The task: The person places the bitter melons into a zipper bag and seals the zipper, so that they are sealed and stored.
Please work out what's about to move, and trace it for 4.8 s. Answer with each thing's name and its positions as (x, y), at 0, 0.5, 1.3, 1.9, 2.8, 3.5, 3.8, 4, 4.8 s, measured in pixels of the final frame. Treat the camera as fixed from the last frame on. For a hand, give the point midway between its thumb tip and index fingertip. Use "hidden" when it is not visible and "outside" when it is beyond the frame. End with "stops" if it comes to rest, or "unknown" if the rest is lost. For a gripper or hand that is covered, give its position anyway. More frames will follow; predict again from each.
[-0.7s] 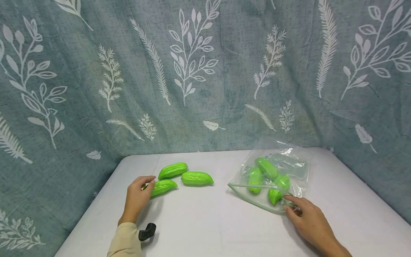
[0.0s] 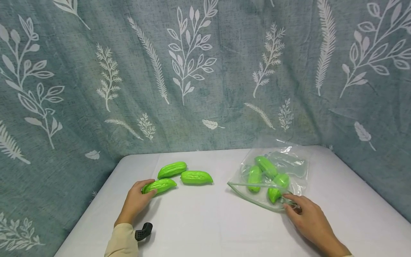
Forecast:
green bitter melon: (159, 186) (159, 186) (158, 183) (165, 180) (173, 178) (180, 179) (185, 181) (188, 182) (202, 187)
left hand: (161, 183) (161, 184) (159, 182) (167, 179) (174, 178) (181, 178) (185, 179) (189, 180) (201, 185)

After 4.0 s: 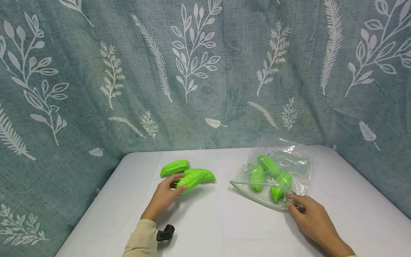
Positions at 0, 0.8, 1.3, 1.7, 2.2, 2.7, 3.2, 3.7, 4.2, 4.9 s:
green bitter melon: (191, 181) (205, 186) (214, 190) (222, 194) (230, 199) (237, 203) (243, 199) (247, 196) (251, 196) (256, 194)
left hand: (192, 179) (204, 183) (213, 187) (220, 191) (229, 195) (235, 199) (242, 194) (245, 193) (249, 193) (254, 192)

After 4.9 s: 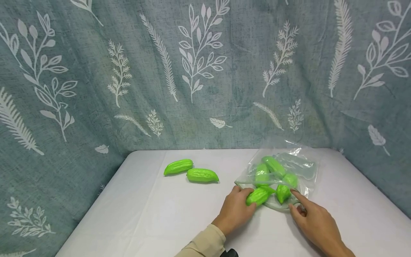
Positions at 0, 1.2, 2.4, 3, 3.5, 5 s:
green bitter melon: (259, 196) (267, 195) (268, 193) (269, 190) (271, 187) (272, 184)
left hand: (258, 194) (267, 195) (271, 202) (275, 207) (279, 206) (280, 213)

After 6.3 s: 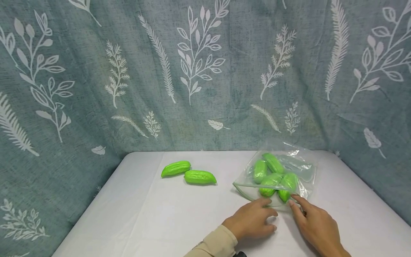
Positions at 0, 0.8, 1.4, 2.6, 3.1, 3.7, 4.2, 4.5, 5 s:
left hand: (279, 217) (267, 215) (239, 199) (203, 174) stops

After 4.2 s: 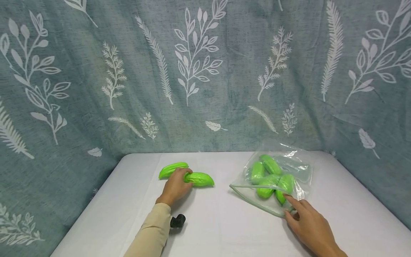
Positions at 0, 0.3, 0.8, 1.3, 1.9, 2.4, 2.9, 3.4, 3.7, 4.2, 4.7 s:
green bitter melon: (198, 180) (198, 178) (199, 179) (200, 179) (210, 179) (214, 180) (219, 186) (224, 191) (226, 192) (232, 197) (239, 197)
left hand: (198, 176) (197, 176) (198, 176) (199, 176) (208, 176) (214, 178) (219, 187) (226, 188) (228, 189) (230, 194) (239, 198)

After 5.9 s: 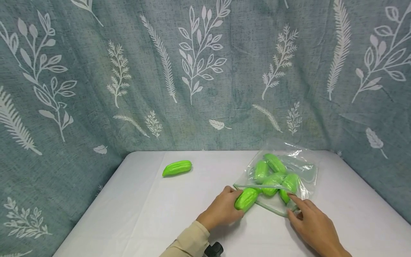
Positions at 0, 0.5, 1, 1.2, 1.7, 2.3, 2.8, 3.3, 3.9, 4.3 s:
green bitter melon: (247, 198) (250, 196) (252, 193) (253, 192) (256, 195) (257, 194) (261, 195) (260, 194) (259, 195) (257, 192)
left hand: (246, 199) (250, 195) (253, 194) (254, 193) (257, 196) (257, 195) (262, 195) stops

